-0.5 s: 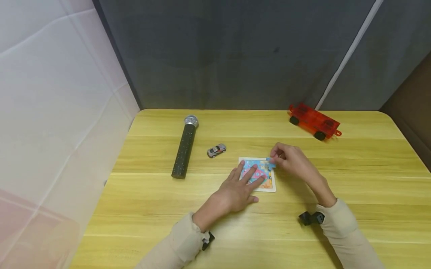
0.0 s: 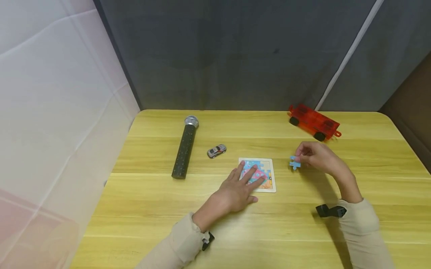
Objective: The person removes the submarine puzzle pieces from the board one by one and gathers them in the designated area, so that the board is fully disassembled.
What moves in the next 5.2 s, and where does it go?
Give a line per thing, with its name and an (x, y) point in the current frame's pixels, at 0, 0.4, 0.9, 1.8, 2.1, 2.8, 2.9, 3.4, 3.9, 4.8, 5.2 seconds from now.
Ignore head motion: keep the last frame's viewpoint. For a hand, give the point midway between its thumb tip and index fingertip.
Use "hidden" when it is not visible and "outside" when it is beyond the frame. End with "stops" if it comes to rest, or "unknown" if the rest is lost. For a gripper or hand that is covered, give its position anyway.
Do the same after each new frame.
light blue corner puzzle piece: (295, 163) (315, 165) stops
light blue edge puzzle piece: (257, 164) (257, 164) (257, 164) (257, 164) (256, 164) (258, 162) (264, 160) (288, 159) (302, 163) stops
right hand: (285, 158) (305, 160) (305, 160) (258, 161) (252, 165) (255, 162) (259, 160) (284, 158) (297, 162) (296, 157) (282, 152)

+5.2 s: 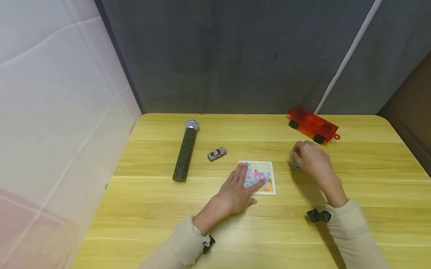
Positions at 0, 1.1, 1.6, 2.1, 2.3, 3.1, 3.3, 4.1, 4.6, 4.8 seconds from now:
blue and pink corner puzzle piece: hidden (246, 167) (250, 168) (259, 160) (274, 161) (286, 162) (285, 162) hidden hidden hidden
right hand: (281, 155) (242, 165) (244, 167) (253, 158) (266, 157) (278, 158) (278, 158) (254, 170) (258, 176) (258, 175)

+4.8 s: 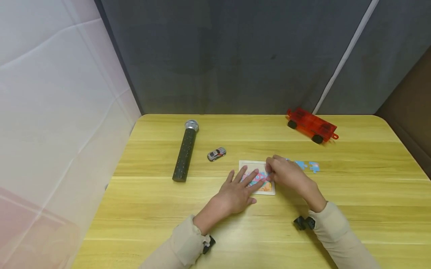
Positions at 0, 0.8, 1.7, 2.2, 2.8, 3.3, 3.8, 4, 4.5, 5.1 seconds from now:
pink, blue and yellow edge puzzle piece: (266, 177) (266, 177) (311, 173) (321, 181) stops
right hand: (258, 175) (258, 171) (303, 168) (312, 176) (312, 177) unknown

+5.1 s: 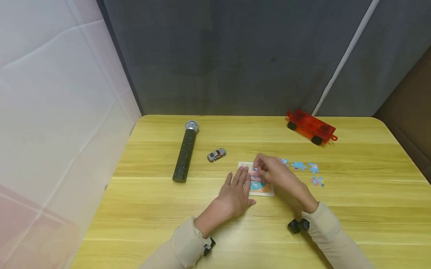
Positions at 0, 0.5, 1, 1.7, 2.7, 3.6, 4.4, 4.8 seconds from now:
pink center puzzle piece: (256, 174) (289, 167) (314, 170) (299, 177) stops
pink and blue edge puzzle piece: hidden hidden hidden (249, 177) (246, 178) (271, 171) (284, 175) (284, 175)
right hand: (246, 170) (275, 164) (300, 166) (292, 175) (239, 175) (263, 167) (276, 171) (267, 167)

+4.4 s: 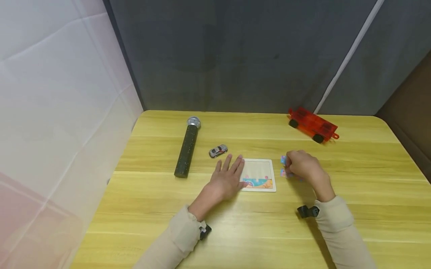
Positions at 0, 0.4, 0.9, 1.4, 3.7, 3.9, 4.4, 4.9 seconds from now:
orange corner puzzle piece: (268, 184) (268, 184) (267, 185) (267, 184) (324, 192) stops
right hand: (277, 169) (268, 164) (252, 178) (256, 180) (280, 164) (263, 169) (249, 184) (258, 175)

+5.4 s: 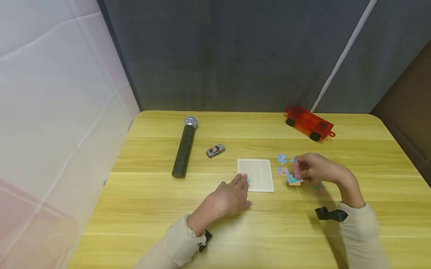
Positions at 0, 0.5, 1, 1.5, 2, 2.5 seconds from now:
teal and orange edge puzzle piece: (294, 180) (302, 185) (302, 185) (302, 185) (302, 185) hidden
left hand: (240, 192) (240, 191) (239, 189) (232, 174) (234, 175) unknown
right hand: (284, 176) (295, 181) (288, 174) (237, 180) (235, 179) unknown

